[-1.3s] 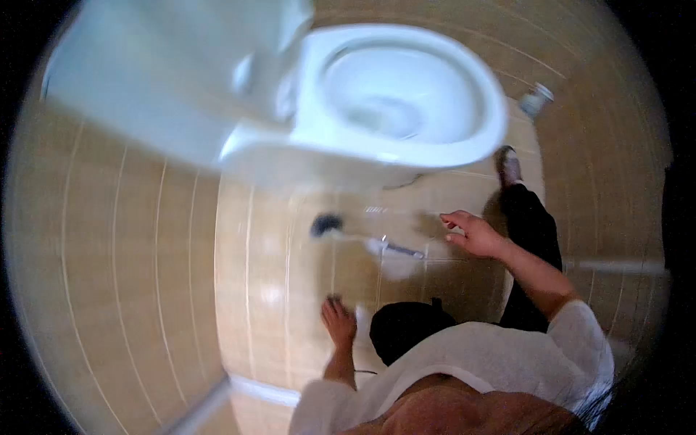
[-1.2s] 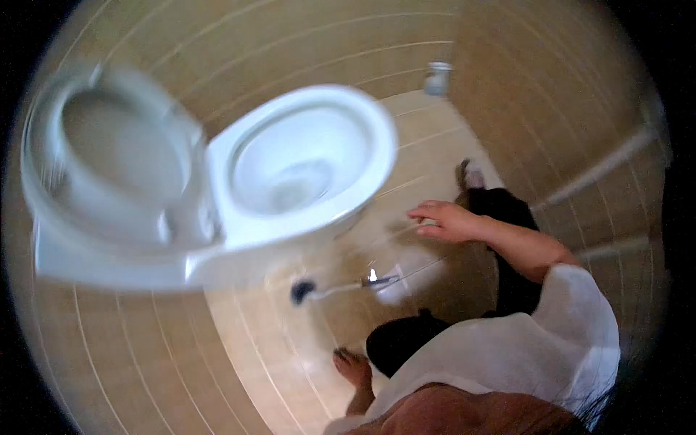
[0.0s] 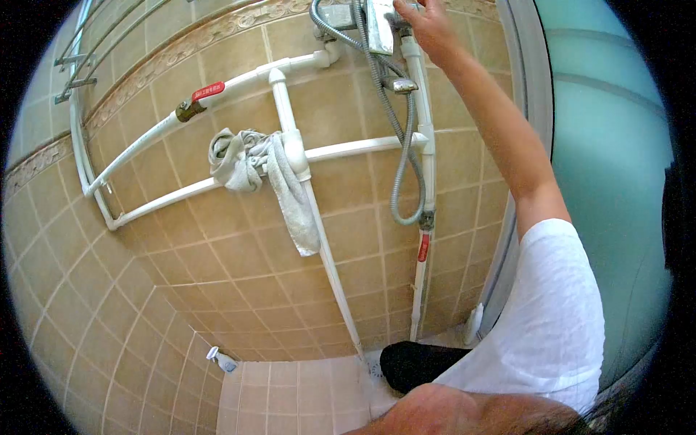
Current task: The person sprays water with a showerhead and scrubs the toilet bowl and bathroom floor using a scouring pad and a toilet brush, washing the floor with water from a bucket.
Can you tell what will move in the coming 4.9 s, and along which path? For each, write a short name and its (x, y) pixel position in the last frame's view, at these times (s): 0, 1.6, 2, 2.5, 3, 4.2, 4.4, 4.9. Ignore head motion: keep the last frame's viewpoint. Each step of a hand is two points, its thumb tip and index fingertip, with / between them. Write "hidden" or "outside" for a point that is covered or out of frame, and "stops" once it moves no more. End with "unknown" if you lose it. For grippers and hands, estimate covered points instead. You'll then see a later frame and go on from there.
left hand: (339, 425)/(334, 424) (117, 281)/(156, 302) unknown

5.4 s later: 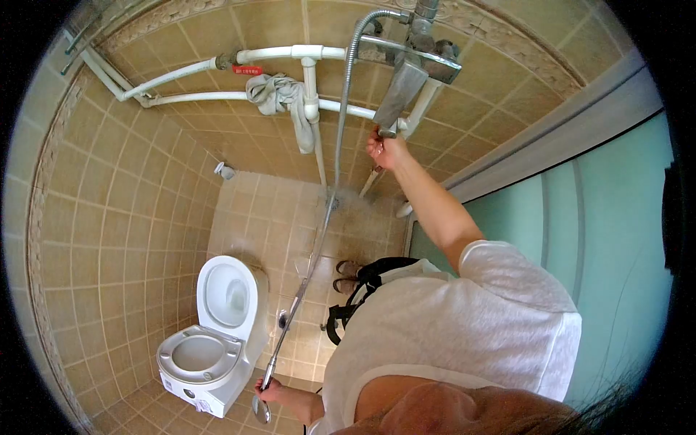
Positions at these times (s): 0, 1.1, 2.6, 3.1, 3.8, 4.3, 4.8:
chrome handheld showerhead: (262, 401) (269, 394) hidden (265, 375) (262, 369) (215, 362) (239, 388)
left hand: (252, 387)/(256, 387) (261, 385)/(263, 383) (224, 352)/(223, 352) (222, 358)/(223, 357) (219, 361)/(223, 360) (202, 359)/(208, 357) (224, 380)/(229, 379)
right hand: (379, 126)/(373, 126) (391, 116)/(385, 118) (369, 123)/(362, 127) (398, 122)/(381, 129) (396, 120)/(372, 125) (399, 125)/(378, 132) (399, 126)/(381, 133)

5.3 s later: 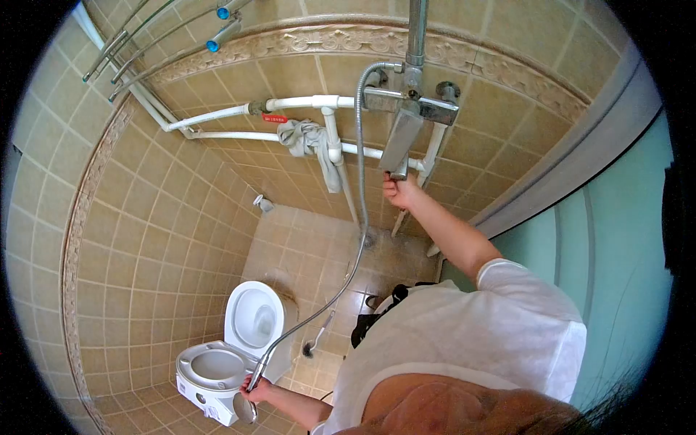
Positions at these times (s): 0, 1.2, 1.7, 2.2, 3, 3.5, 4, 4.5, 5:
chrome handheld showerhead: (247, 399) (234, 411) (235, 415) (235, 414) (235, 418) (215, 331) (251, 268) (229, 328) (233, 372)
left hand: (238, 389)/(243, 389) (224, 401)/(229, 401) (227, 405)/(232, 405) (228, 403)/(233, 403) (226, 407)/(231, 407) (232, 322)/(227, 315) (288, 265)/(276, 250) (249, 316)/(239, 312) (240, 357)/(237, 358)
right hand: (391, 166)/(384, 172) (389, 156)/(398, 152) (390, 154)/(390, 161) (390, 163)/(386, 169) (388, 157)/(394, 164) (300, 294)/(293, 271) (312, 279)/(294, 251) (275, 144)/(275, 122) (272, 121)/(273, 120)

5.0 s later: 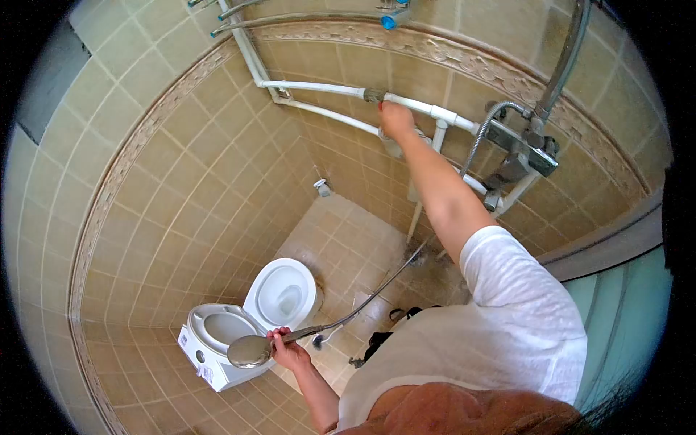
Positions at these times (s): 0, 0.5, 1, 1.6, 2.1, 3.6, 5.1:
chrome handheld showerhead: (263, 347) (258, 351) (255, 369) (264, 376) (260, 366) (254, 367) (254, 363)
red valve handle: (384, 107) (383, 108) (381, 106) (381, 105) (380, 104) (379, 107) (370, 113)
left hand: (276, 333)/(272, 333) (267, 339)/(265, 337) (261, 355)/(258, 355) (271, 361)/(266, 362) (268, 351)/(264, 353) (258, 353)/(257, 354) (253, 350)/(254, 349)
right hand: (385, 114)/(385, 113) (380, 112)/(385, 114) (382, 115)/(385, 115) (392, 113)/(396, 112) (373, 106)/(385, 112) (373, 105)/(383, 113) (367, 110)/(363, 118)

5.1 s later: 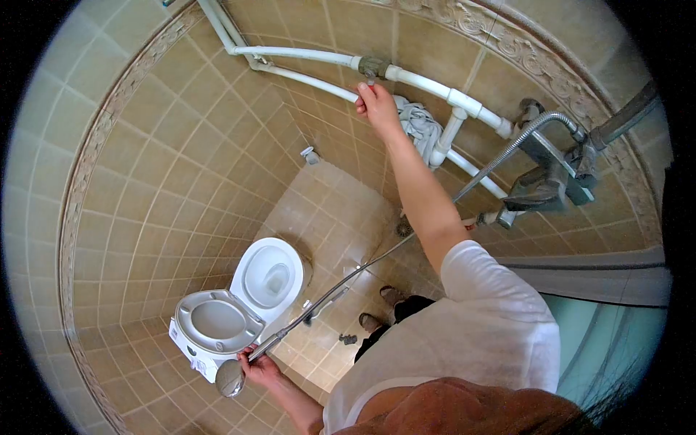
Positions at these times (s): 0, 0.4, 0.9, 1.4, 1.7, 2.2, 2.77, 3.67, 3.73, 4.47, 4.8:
chrome handheld showerhead: (240, 369) (245, 371) (248, 370) (248, 365) (238, 329) (235, 345) hidden hidden hidden hidden hidden
red valve handle: (365, 89) (368, 94) (382, 83) (383, 78) (398, 94) stops
left hand: (239, 356)/(239, 355) (245, 358)/(245, 358) (249, 356)/(247, 356) (252, 349)/(249, 350) (250, 318)/(248, 314) (275, 361)/(272, 337) (308, 315)/(309, 305) (297, 309)/(300, 299) (297, 309)/(299, 300) unknown
right hand: (361, 86)/(357, 94) (360, 89)/(361, 101) (374, 94)/(385, 95) (383, 92)/(391, 90) (325, 222)/(311, 187) (355, 314)/(335, 292) unknown

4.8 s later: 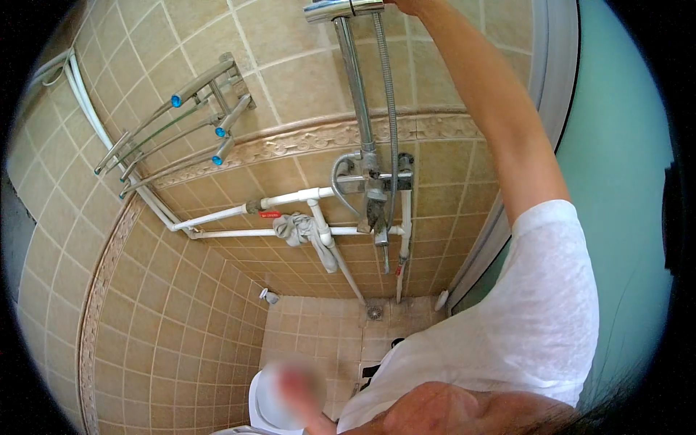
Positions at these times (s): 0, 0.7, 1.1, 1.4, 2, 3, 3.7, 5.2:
left hand: (279, 377)/(279, 372) (278, 386)/(278, 379) (288, 397)/(288, 391) (310, 417)/(308, 411) outside outside outside (380, 422)/(376, 430)
right hand: outside outside (401, 48)/(396, 33) (350, 225)/(330, 218) (286, 384)/(279, 384) (345, 420)/(345, 420) (357, 429)/(357, 428) (355, 420)/(354, 418)

